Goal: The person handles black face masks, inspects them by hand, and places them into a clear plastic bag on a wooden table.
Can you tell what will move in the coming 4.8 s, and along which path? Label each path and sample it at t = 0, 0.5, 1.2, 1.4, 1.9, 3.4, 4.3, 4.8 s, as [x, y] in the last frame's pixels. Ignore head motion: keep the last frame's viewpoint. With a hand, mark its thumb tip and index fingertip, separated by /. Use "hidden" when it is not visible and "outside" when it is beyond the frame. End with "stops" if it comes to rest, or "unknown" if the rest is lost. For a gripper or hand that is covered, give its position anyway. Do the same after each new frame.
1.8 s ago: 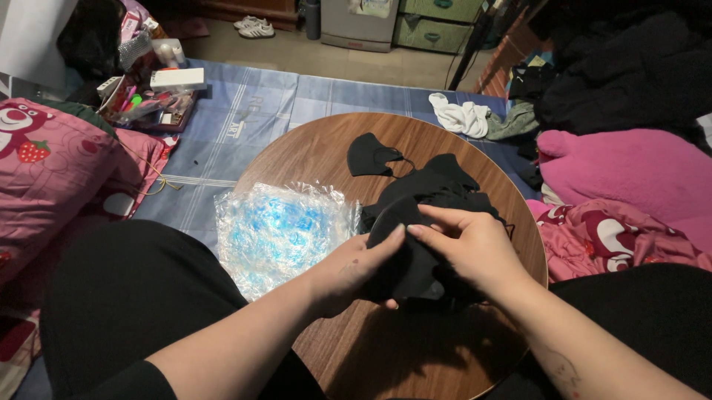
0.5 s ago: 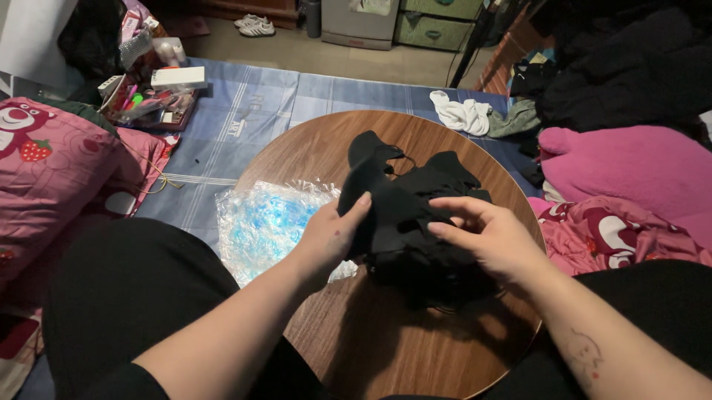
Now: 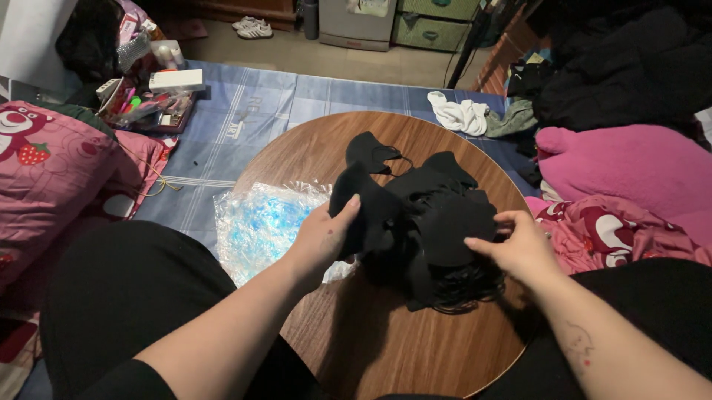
stack of black face masks: [365, 211] [369, 216] [383, 235] [391, 254] [384, 257] [404, 251] [363, 209] [373, 218]
black face mask: [456, 230] [454, 233] [506, 230] [475, 230] [414, 252] [409, 251] hidden hidden
left hand: [364, 190]/[363, 219] [369, 197]/[368, 224] [380, 222]/[384, 247] [407, 236]/[399, 260] [389, 203]/[406, 256] [415, 242]/[411, 258] [364, 190]/[368, 214] [375, 200]/[375, 224]
right hand: [470, 244]/[497, 222] [464, 244]/[482, 240] [544, 183]/[531, 192] [482, 184]/[464, 193] [416, 231]/[426, 203] [417, 227]/[422, 222] [460, 225]/[499, 209] [461, 243]/[500, 212]

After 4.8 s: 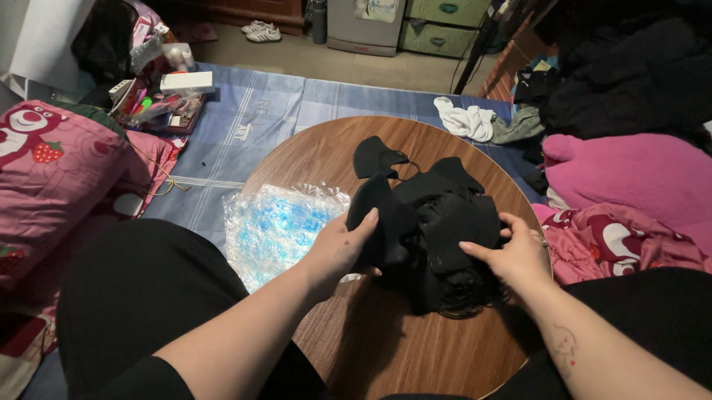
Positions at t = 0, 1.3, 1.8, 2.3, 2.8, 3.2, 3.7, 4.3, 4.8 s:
stack of black face masks: [379, 222] [379, 228] [380, 232] [397, 264] [412, 256] [414, 255] [410, 250] [411, 246] [377, 217]
black face mask: [462, 233] [477, 231] [448, 227] [423, 253] [421, 254] [419, 255] [412, 251] [413, 246] hidden
left hand: [381, 204]/[381, 228] [376, 216]/[383, 233] [388, 210]/[387, 235] [405, 217]/[420, 247] [418, 215]/[423, 242] [422, 232]/[419, 251] [420, 235]/[413, 257] [422, 234]/[409, 257] [372, 192]/[378, 221]
right hand: [466, 248]/[505, 218] [530, 207]/[513, 201] [474, 193]/[469, 189] [429, 214]/[443, 217] [421, 220]/[436, 219] [421, 218]/[437, 215] [417, 229]/[418, 194] [417, 236]/[423, 197] [452, 227]/[463, 208]

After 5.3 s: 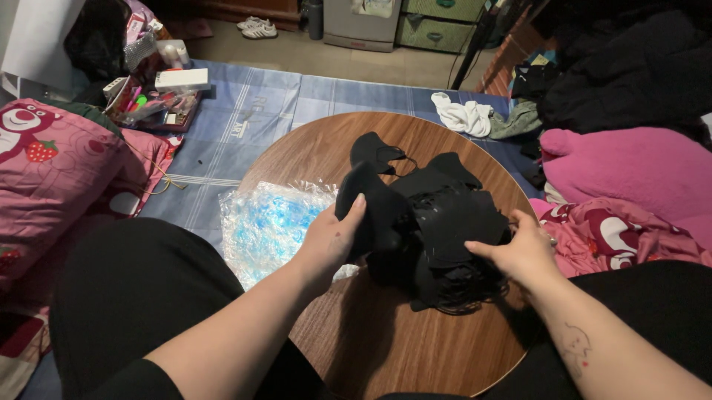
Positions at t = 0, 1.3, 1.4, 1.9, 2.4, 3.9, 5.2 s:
stack of black face masks: [369, 211] [372, 214] [375, 219] [392, 247] [408, 250] [401, 234] [434, 245]
black face mask: [463, 231] [539, 223] [532, 221] [420, 244] [417, 247] hidden hidden
left hand: [368, 188]/[370, 217] [365, 200]/[374, 219] [372, 200]/[378, 222] [395, 204]/[406, 241] [409, 208]/[411, 240] [409, 224]/[397, 242] [311, 252]/[301, 250]
right hand: [470, 247]/[514, 214] [592, 190]/[579, 195] [567, 177]/[535, 194] [428, 226]/[451, 191] [417, 227]/[431, 206] [439, 237]/[447, 196] [443, 216]/[442, 222]

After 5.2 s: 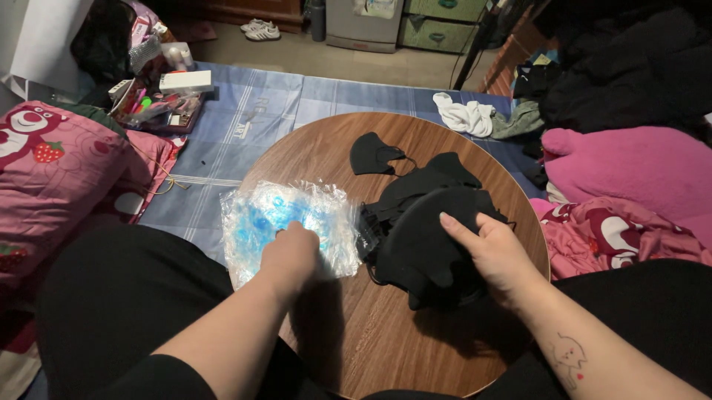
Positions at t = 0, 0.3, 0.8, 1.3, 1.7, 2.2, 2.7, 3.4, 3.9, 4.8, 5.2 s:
stack of black face masks: [434, 244] [433, 245] [430, 245] [429, 246] [386, 265] [415, 248] [438, 247] [443, 240] [439, 241] [474, 227] [466, 224]
clear plastic bag: [289, 233] [292, 232] [289, 233] [299, 187] [361, 187] [373, 217] [372, 250] [381, 242] [379, 238] [422, 242] [404, 229]
plastic bag with blue print: [287, 233] [290, 232] [287, 233] [299, 190] [361, 190] [357, 219] [353, 257] [362, 244] [355, 243] [313, 260] [292, 249]
left hand: [311, 253]/[301, 251] [297, 237]/[297, 242] [322, 253]/[302, 247] [299, 193]/[295, 206] [359, 200]/[362, 202] [346, 191]/[339, 192] [346, 191]/[348, 204] [359, 199]/[357, 226] [361, 192]/[343, 227] [314, 200]/[311, 227] [269, 195]/[263, 209]
right hand: [442, 216]/[441, 221] [442, 218]/[441, 221] [440, 220]/[440, 223] [435, 225]/[435, 226] [386, 257]/[387, 242] [418, 225]/[423, 230] [448, 219]/[441, 214] [460, 204]/[456, 208] [447, 209]/[450, 212] [491, 187]/[487, 198] [484, 193]/[480, 200]

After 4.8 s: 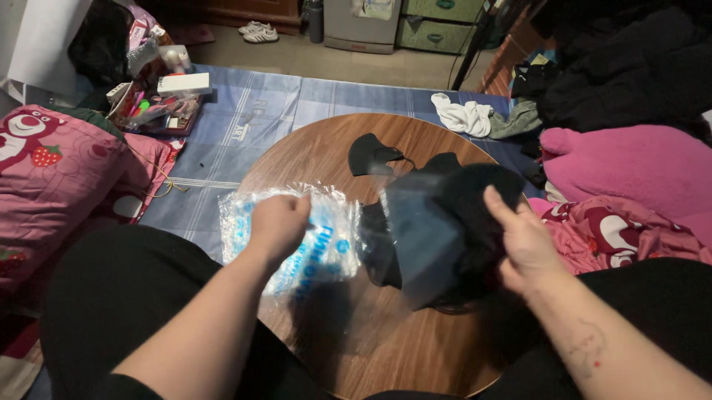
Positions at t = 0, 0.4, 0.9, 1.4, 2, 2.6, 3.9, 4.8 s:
stack of black face masks: [473, 228] [465, 225] [452, 231] [446, 236] [422, 252] [403, 277] [423, 269] [423, 260]
clear plastic bag: [421, 242] [402, 230] [397, 242] [394, 240] [341, 175] [407, 213] stops
plastic bag with blue print: [311, 261] [291, 250] [281, 245] stops
left hand: [312, 202]/[309, 229] [268, 196]/[262, 211] [358, 197]/[369, 219] [351, 204]/[365, 210] [334, 178]/[338, 182] [385, 229]/[396, 224] [398, 235]/[411, 225] [411, 247]/[422, 233]
right hand: [490, 188]/[485, 198] [482, 193]/[479, 200] [466, 198]/[464, 206] [459, 205]/[460, 209] [419, 241]/[421, 230] [399, 280]/[396, 234] [435, 230]/[430, 232] [418, 222]/[440, 223]

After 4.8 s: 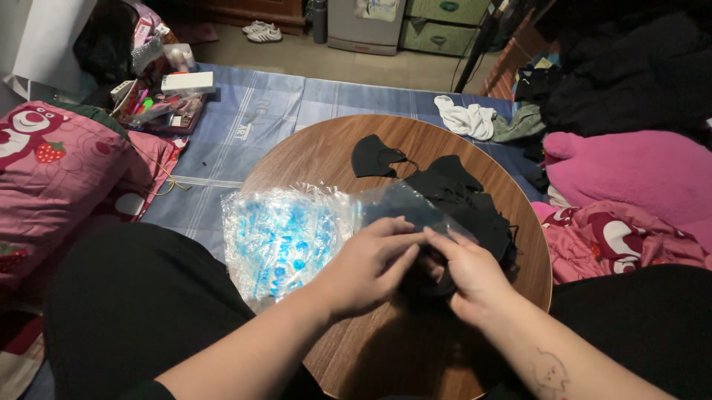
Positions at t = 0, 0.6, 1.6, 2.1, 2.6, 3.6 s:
stack of black face masks: [425, 264] [414, 235] [421, 231] [425, 250] [417, 255] [437, 225]
clear plastic bag: [406, 217] [411, 216] [428, 223] [436, 248] [440, 257] [439, 221]
left hand: [414, 252]/[426, 238] [432, 255]/[446, 243] [478, 306]/[481, 287] [370, 214]/[370, 214] [394, 248]/[385, 251] [399, 213]/[396, 220]
right hand: [421, 227]/[443, 227] [430, 233]/[421, 221] [459, 234]/[450, 234] [436, 234]/[436, 220] [424, 254]/[422, 241] [457, 211]/[451, 203]

